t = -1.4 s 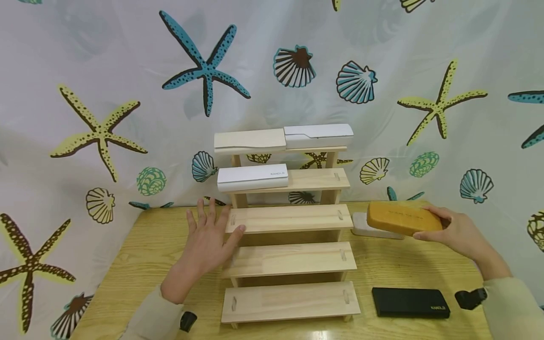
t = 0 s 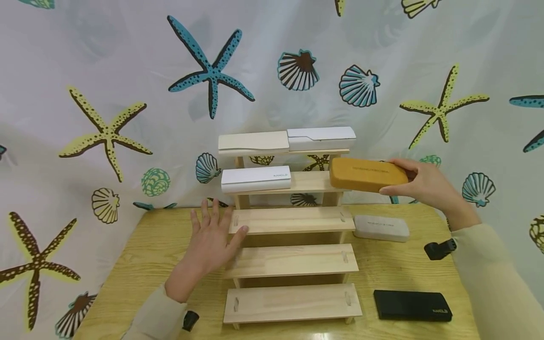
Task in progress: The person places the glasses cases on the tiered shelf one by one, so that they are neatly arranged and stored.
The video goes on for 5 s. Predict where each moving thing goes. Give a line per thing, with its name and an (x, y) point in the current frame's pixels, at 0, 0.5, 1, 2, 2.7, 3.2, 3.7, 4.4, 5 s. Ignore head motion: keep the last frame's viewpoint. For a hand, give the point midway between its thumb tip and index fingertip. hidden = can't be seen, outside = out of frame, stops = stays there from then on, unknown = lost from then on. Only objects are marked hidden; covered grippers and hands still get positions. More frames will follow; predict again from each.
mustard yellow glasses case: (369, 176) (348, 176) (336, 174) (327, 175) stops
right hand: (357, 175) (337, 175) (326, 172) (318, 171) (317, 171) (317, 171) (332, 170) (377, 218) (390, 257)

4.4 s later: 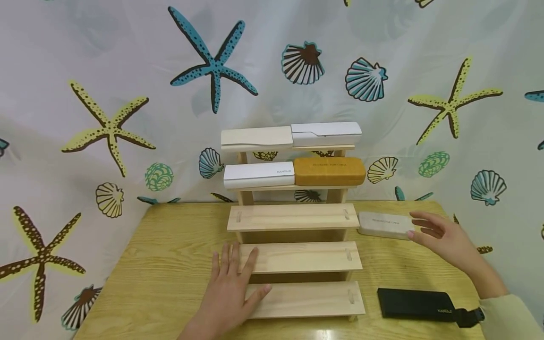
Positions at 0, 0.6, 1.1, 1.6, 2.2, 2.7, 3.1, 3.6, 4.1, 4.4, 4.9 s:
black glasses case: (416, 303) (416, 303) (416, 303) (416, 304) (416, 303) (417, 296) (420, 274) (407, 249) (366, 230) (342, 225) (318, 220)
right hand: (381, 216) (395, 256) (396, 275) (394, 283) (392, 287) (395, 282) (398, 264) (386, 243) (350, 224) (330, 218) (309, 215)

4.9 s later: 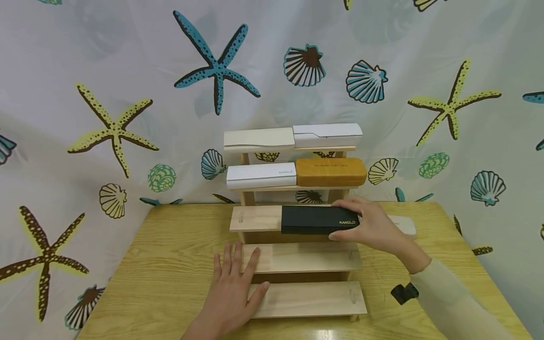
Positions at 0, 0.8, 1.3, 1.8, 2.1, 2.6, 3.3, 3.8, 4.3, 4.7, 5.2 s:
black glasses case: (320, 220) (289, 220) (275, 217) (267, 216) stops
right hand: (310, 215) (282, 214) (272, 212) (264, 210) (262, 210) (264, 209) (294, 207) (354, 207) (369, 209) (371, 213) (374, 216)

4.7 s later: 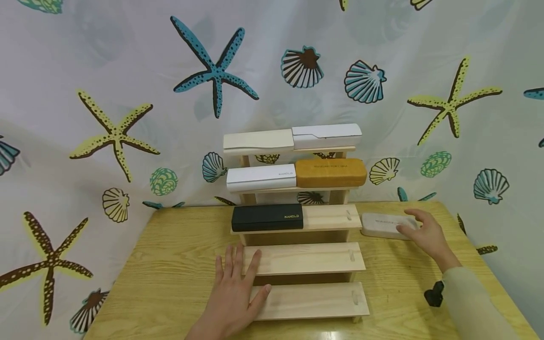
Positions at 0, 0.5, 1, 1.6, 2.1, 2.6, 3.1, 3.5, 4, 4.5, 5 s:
rounded off-white glasses case: (389, 226) (389, 225) (388, 225) (389, 226) (389, 227) (389, 225) (394, 218) (394, 213) (394, 211) (378, 212) (358, 212)
right hand: (373, 213) (376, 216) (374, 218) (376, 223) (374, 226) (375, 224) (379, 216) (383, 212) (385, 209) (371, 209) (354, 207)

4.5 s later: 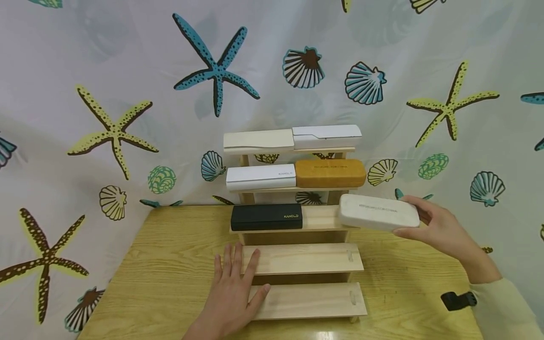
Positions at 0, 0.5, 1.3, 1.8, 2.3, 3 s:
rounded off-white glasses case: (379, 212) (360, 211) (344, 213) (340, 214) (339, 214) hidden
right hand: (370, 210) (353, 207) (338, 207) (334, 207) (332, 208) unknown

